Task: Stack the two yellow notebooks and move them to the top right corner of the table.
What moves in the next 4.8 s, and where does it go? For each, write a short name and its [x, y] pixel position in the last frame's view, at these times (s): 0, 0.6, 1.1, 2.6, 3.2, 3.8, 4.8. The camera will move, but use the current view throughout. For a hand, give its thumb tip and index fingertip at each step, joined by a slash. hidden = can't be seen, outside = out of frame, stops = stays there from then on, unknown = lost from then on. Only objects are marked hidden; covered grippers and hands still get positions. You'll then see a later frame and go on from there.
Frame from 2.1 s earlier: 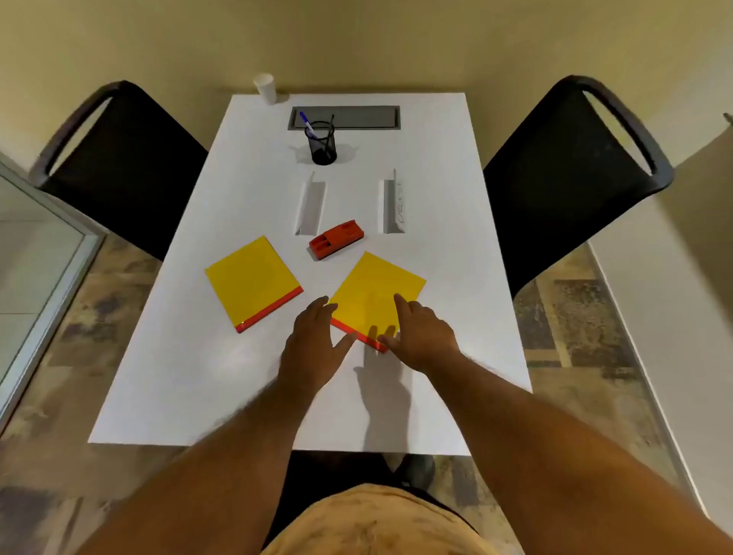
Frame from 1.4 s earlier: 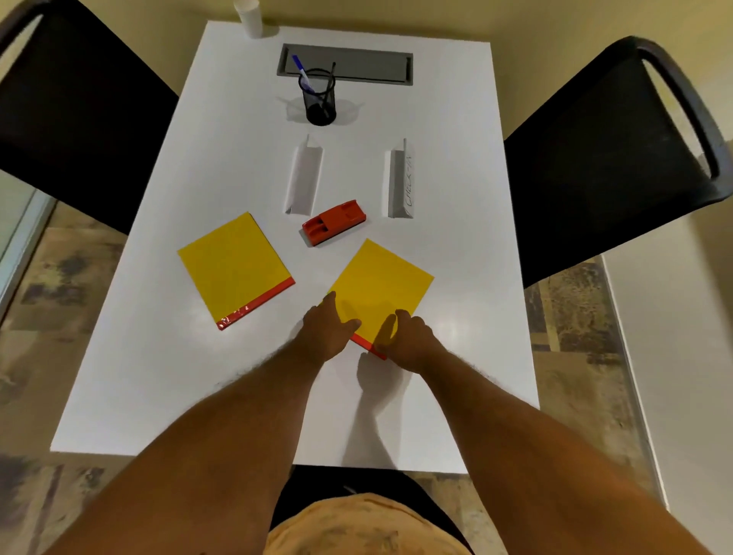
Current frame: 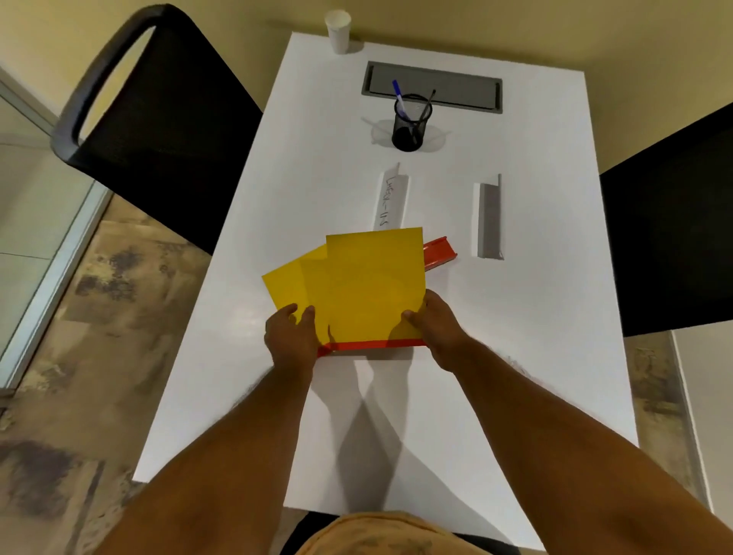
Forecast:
yellow notebook with red spine: [374, 288] [337, 292] [330, 293] [705, 299] outside outside outside
yellow notebook with red spine: [298, 288] [292, 300] [278, 288] hidden hidden hidden hidden
left hand: [310, 308]/[297, 309] [296, 310]/[298, 311] [287, 307]/[284, 306] [672, 331]/[636, 306] [726, 281]/[693, 256] outside [728, 94]/[705, 84]
right hand: [407, 313]/[410, 296] [374, 306]/[379, 294] [370, 305]/[378, 274] outside outside outside outside

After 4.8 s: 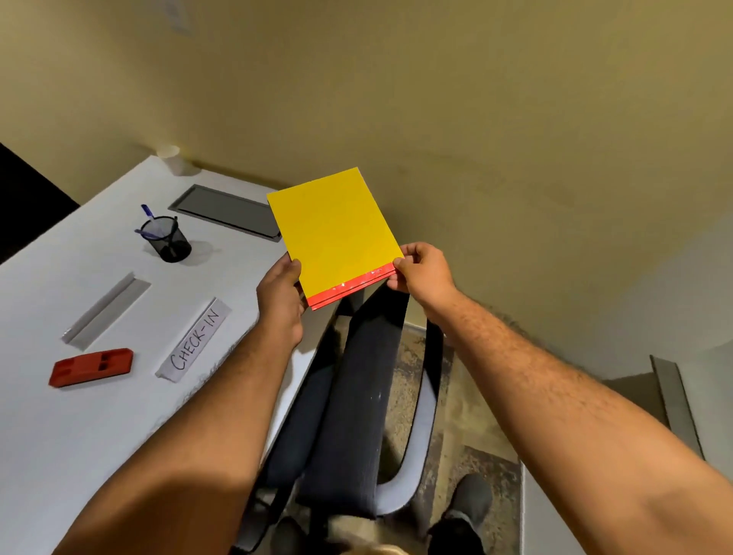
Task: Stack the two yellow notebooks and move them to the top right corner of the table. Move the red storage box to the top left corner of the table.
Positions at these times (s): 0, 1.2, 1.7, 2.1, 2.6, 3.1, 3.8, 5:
yellow notebook with red spine: [336, 236] [316, 188] [303, 189] [268, 185] [247, 198] stops
left hand: [298, 267]/[297, 254] [304, 216]/[305, 211] [297, 221]/[285, 211] [270, 214]/[254, 206] [253, 220]/[238, 214] [266, 226]/[246, 218] [262, 237]/[243, 230] [254, 331]/[224, 340]
right hand: [402, 262]/[396, 260] [366, 193]/[365, 185] [347, 194]/[344, 186] [306, 183]/[301, 176] [278, 195]/[274, 192] [281, 217]/[262, 204] [284, 216]/[268, 203] [277, 265]/[259, 257]

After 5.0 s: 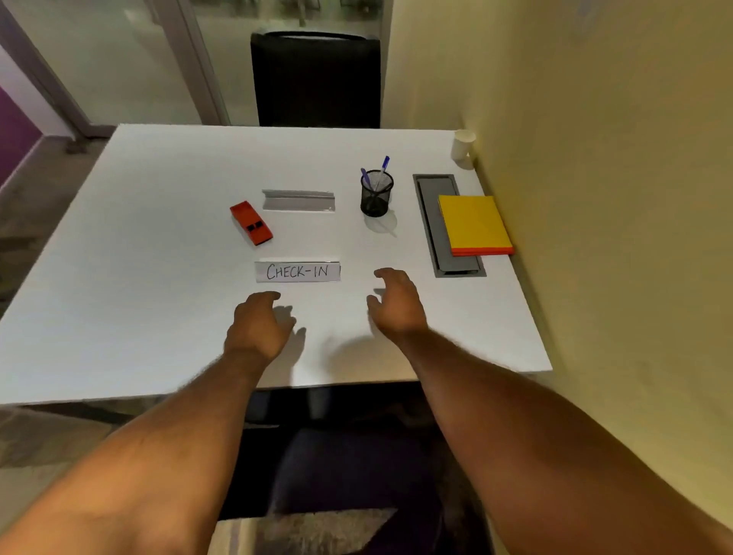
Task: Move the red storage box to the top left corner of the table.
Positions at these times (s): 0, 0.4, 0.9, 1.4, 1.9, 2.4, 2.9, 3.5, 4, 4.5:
left hand: [288, 318]/[274, 296] [215, 332]/[204, 305] [169, 325]/[158, 297] [132, 299]/[135, 271] [84, 308]/[99, 278] outside outside outside [48, 159]/[73, 143] [158, 171]/[183, 160]
right hand: [372, 300]/[376, 277] [302, 333]/[313, 304] [254, 314]/[267, 286] [177, 315]/[206, 291] [102, 329]/[151, 308] outside/[64, 320] outside outside/[10, 217] [81, 201]/[124, 211] [170, 194]/[203, 209]

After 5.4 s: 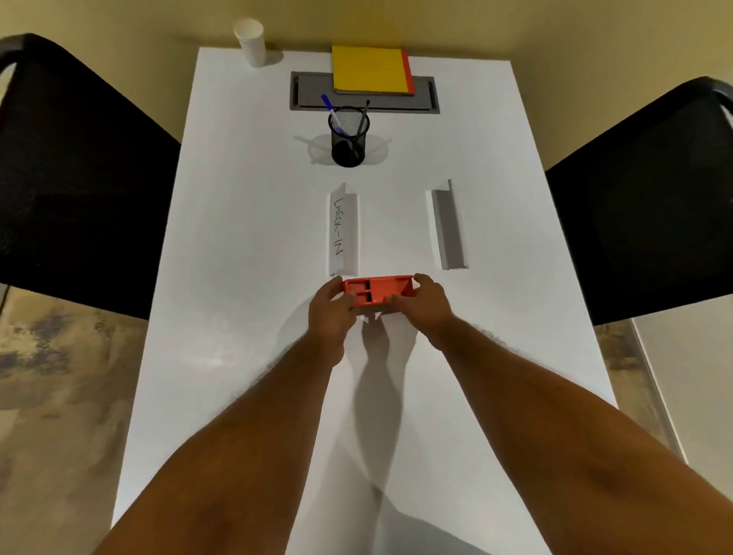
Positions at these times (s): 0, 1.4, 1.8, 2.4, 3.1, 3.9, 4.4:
red storage box: [378, 291] [223, 354] outside outside outside outside [246, 17]
left hand: [355, 292]/[350, 282] [139, 413]/[107, 378] outside outside outside outside [208, 11]/[209, 7]
right hand: [387, 295]/[408, 278] [265, 409]/[275, 331] outside/[15, 369] outside outside outside/[184, 14] [218, 9]/[251, 28]

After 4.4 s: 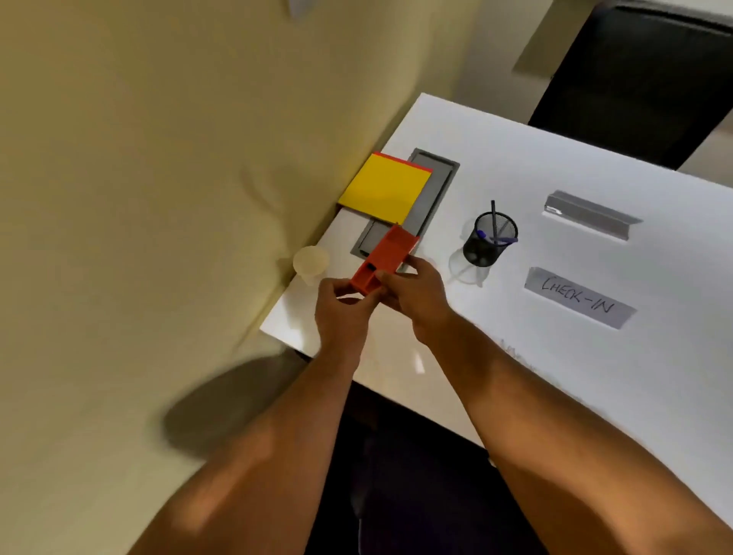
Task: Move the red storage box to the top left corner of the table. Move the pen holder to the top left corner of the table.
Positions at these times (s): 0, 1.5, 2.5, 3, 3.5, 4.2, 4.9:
red storage box: [385, 259] [340, 238] stops
black mesh pen holder: [489, 239] [489, 239] [489, 239] [489, 239] [489, 239] [494, 249] [476, 228]
left hand: [381, 287]/[357, 284] [364, 318]/[356, 311] [442, 325]/[430, 322] [494, 358]/[485, 357] [493, 323]/[486, 322] [476, 253]/[462, 242] [469, 256]/[450, 232]
right hand: [379, 277]/[396, 262] [341, 244]/[353, 244] [476, 320]/[482, 318] [536, 353]/[539, 350] [533, 325]/[539, 317] [493, 271]/[498, 249] [480, 238]/[479, 237]

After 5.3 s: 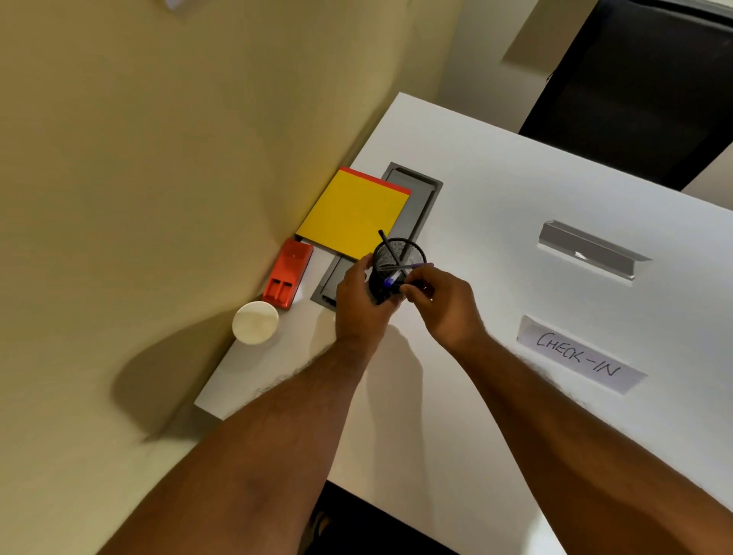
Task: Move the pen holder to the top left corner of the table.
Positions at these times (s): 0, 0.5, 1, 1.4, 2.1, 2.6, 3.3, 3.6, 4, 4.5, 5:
black mesh pen holder: [395, 268] [350, 271] [346, 266] [361, 267] [417, 194] [387, 147] [370, 140] stops
left hand: [407, 293]/[374, 261] [361, 296]/[335, 262] [360, 290]/[331, 259] [372, 292]/[345, 258] [351, 286]/[341, 262] [349, 279]/[342, 254] [343, 276]/[342, 256] [339, 282]/[341, 259] [350, 304]/[347, 278] [352, 376]/[343, 357] outside/[400, 532]
right hand: [406, 287]/[405, 287] [360, 303]/[358, 279] [356, 307]/[361, 269] [372, 289]/[370, 274] [422, 206]/[421, 200] [397, 154]/[395, 145] [372, 174]/[378, 150] [381, 246]/[386, 232] [392, 279]/[400, 265] [409, 387]/[421, 364] outside/[490, 532]

